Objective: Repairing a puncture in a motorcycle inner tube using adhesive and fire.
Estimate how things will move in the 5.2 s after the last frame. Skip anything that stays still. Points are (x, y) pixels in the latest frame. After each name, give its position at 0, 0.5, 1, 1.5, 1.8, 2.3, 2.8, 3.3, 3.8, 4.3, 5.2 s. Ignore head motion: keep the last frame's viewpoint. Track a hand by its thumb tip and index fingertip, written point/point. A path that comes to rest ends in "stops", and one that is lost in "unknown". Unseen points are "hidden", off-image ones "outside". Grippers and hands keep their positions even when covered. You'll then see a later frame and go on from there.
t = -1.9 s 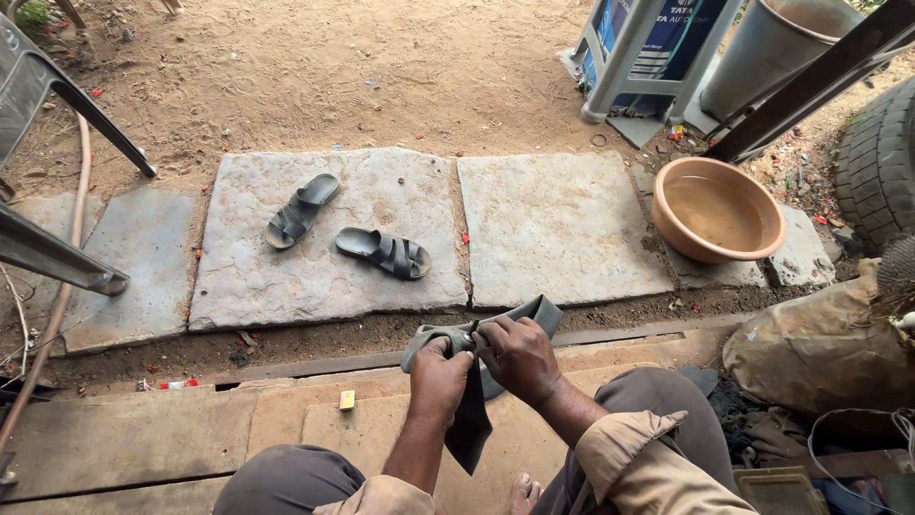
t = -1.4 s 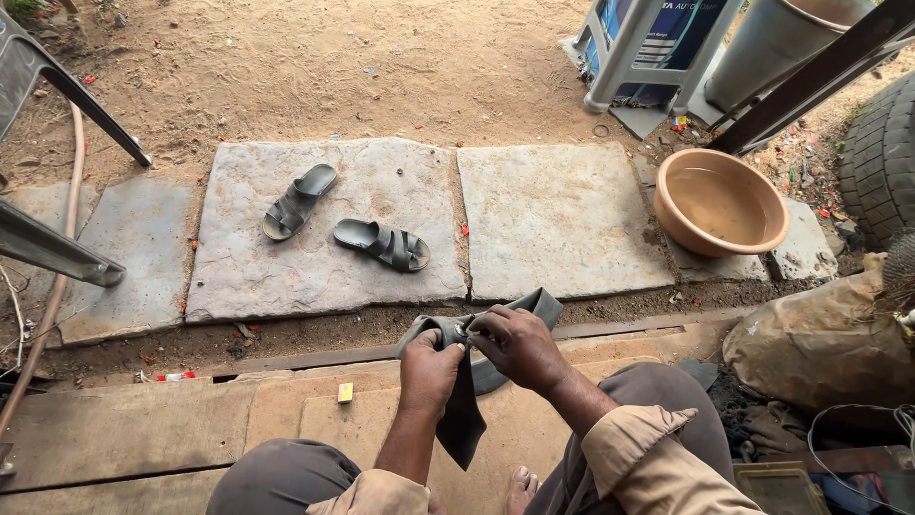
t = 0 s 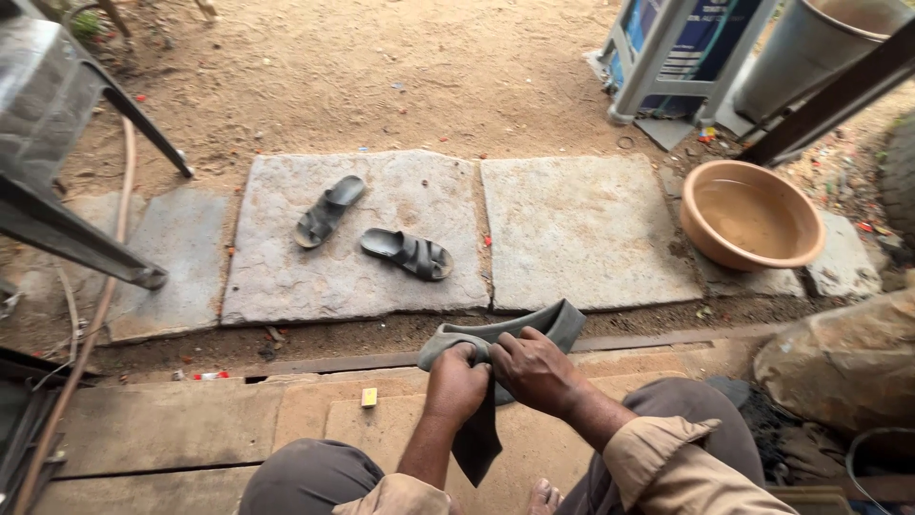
grey rubber inner tube: (483, 358) (465, 359) (479, 366) (474, 355) (472, 361) (497, 360) (501, 364) (507, 358) (511, 359) (514, 356) (515, 351)
left hand: (489, 367)/(486, 361) (467, 364)/(467, 352) (470, 362)/(459, 346) (423, 368)/(421, 363) (419, 395)/(415, 382) (475, 377)/(472, 367) (499, 375)/(490, 357) (494, 375)/(496, 365) (501, 374)/(502, 375) stops
right hand: (498, 364)/(504, 360) (505, 319)/(509, 310) (740, 382)/(743, 381) outside outside outside (723, 360)/(723, 343) (514, 384)/(508, 368) stops

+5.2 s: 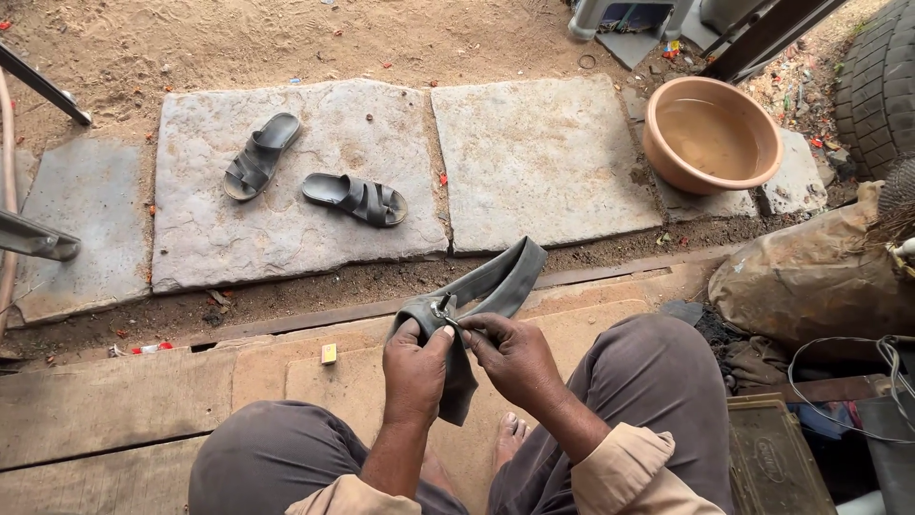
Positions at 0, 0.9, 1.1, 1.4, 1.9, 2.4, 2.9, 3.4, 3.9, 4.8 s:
grey rubber inner tube: (462, 303) (459, 306) (460, 303) (461, 305) (462, 303) (463, 311) (453, 319) stops
thin metal pick tool: (455, 323) (465, 315) (466, 307) (461, 319) (459, 322) (496, 304) (472, 321) (453, 348) (478, 316) (464, 328)
left hand: (447, 328)/(452, 325) (466, 336)/(470, 335) (469, 333)/(476, 329) (450, 330)/(456, 317) (450, 331)/(456, 320) (450, 333)/(456, 322) (454, 346)/(453, 346) (453, 347)/(458, 339) (457, 353)/(464, 346) (433, 350)/(441, 336)
right hand: (464, 337)/(459, 323) (471, 322)/(470, 323) (475, 316)/(475, 320) (477, 327)/(476, 323) (473, 330)/(475, 326) (482, 317)/(480, 313) (461, 335)/(467, 330) (462, 347)/(472, 334) (496, 308)/(503, 305) (476, 327)/(467, 325)

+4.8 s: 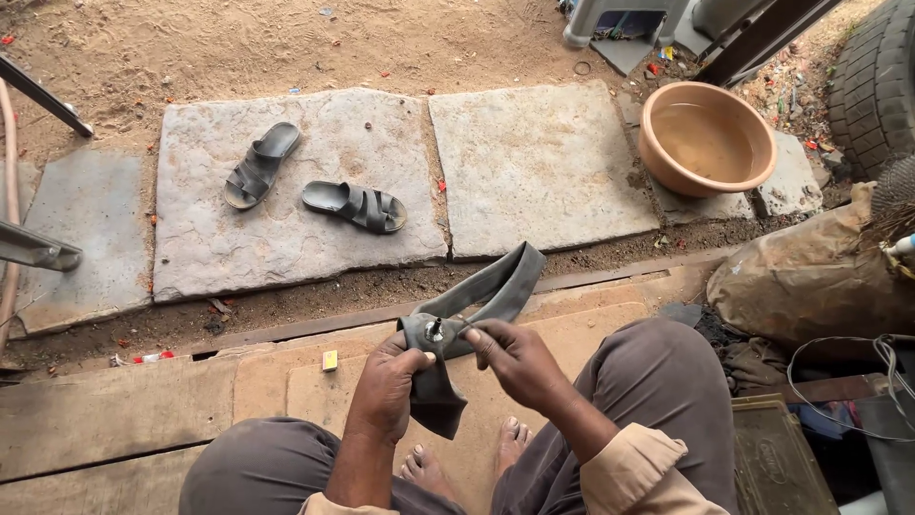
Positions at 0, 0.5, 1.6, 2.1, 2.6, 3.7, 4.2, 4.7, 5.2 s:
grey rubber inner tube: (452, 329) (448, 327) (466, 343) (444, 333) (444, 337) (449, 338) stops
thin metal pick tool: (460, 335) (448, 340) hidden (458, 323) (446, 370) (499, 304) (477, 324) (506, 297) (465, 328)
left hand: (430, 357)/(438, 343) (426, 353)/(433, 336) (464, 380)/(477, 365) (435, 367)/(446, 354) (435, 365)/(448, 352) (426, 370)/(438, 354) (442, 358)/(447, 340) (448, 363)/(455, 349) (445, 355)/(449, 337)
right hand: (473, 334)/(464, 332) (461, 350)/(461, 352) (531, 275)/(525, 282) (455, 349)/(454, 333) (457, 361)/(458, 339) (491, 325)/(482, 321) (467, 342)/(466, 333) (504, 315)/(495, 311) (474, 346)/(470, 334)

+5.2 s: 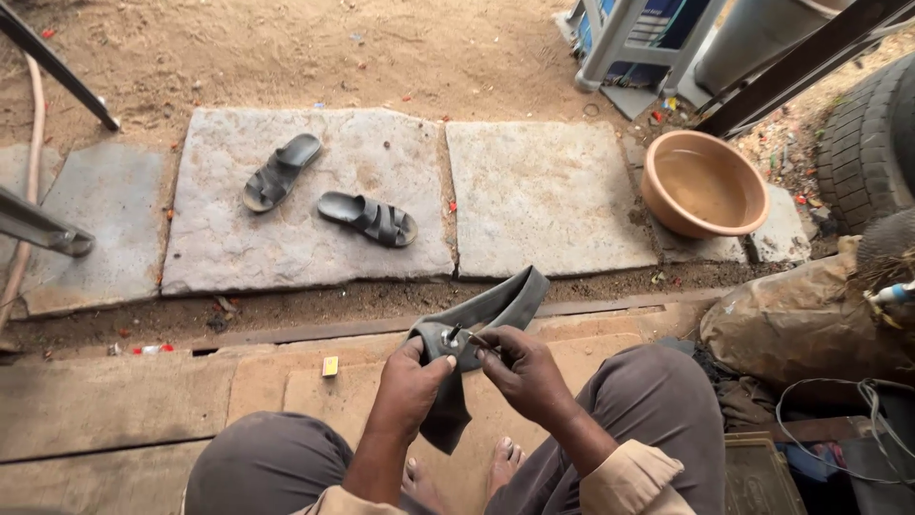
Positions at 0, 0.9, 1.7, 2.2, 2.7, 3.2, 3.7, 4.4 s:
grey rubber inner tube: (460, 340) (444, 346) (459, 329) (441, 319) (465, 336) (466, 327) stops
thin metal pick tool: (473, 336) (451, 372) (463, 355) (461, 335) (468, 335) (460, 342) stops
left hand: (450, 361)/(455, 345) (449, 373)/(450, 369) (438, 365)/(439, 352) (423, 366)/(416, 357) (441, 347)/(440, 326) (453, 353)/(456, 331) (456, 355)/(462, 337) (461, 354)/(467, 343)
right hand: (480, 355)/(477, 343) (460, 370)/(455, 356) (470, 360)/(468, 345) (475, 350)/(468, 347) (486, 358)/(474, 334) (481, 363)/(470, 343) stops

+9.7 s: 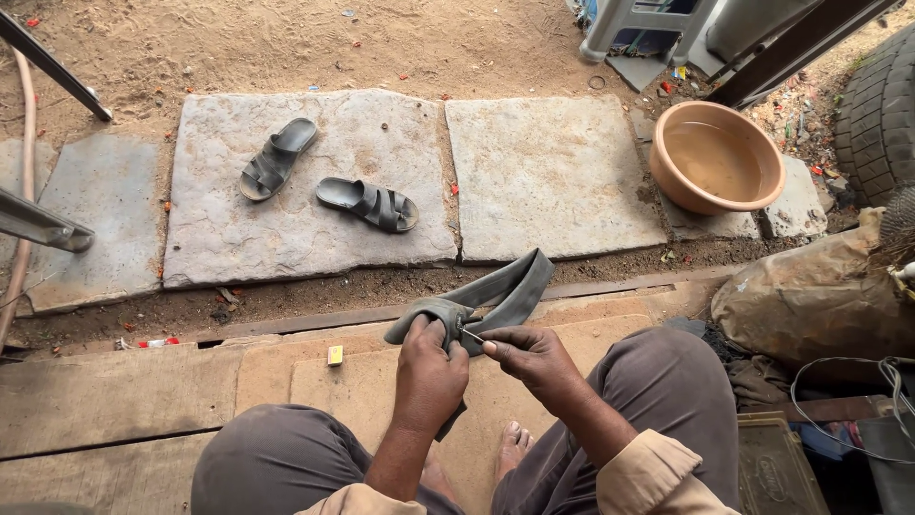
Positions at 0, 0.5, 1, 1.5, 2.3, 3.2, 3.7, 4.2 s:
grey rubber inner tube: (457, 315) (458, 343) (442, 332) (444, 337) (456, 349) (453, 348) (448, 343) (463, 335)
thin metal pick tool: (473, 336) (574, 250) (456, 340) (449, 374) hidden (534, 281) (513, 288) (470, 325)
left hand: (455, 343)/(453, 336) (468, 383)/(468, 370) (455, 361)/(458, 352) (450, 382)/(452, 368) (452, 391)/(464, 386) (442, 403)/(455, 388) (416, 362)/(431, 352) (437, 359)/(450, 343)
right hand: (487, 348)/(478, 339) (570, 277)/(554, 273) (457, 350)/(456, 330) (461, 372)/(454, 359) (475, 391)/(479, 378) (530, 289)/(536, 283) (517, 302)/(528, 311) (482, 333)/(474, 319)

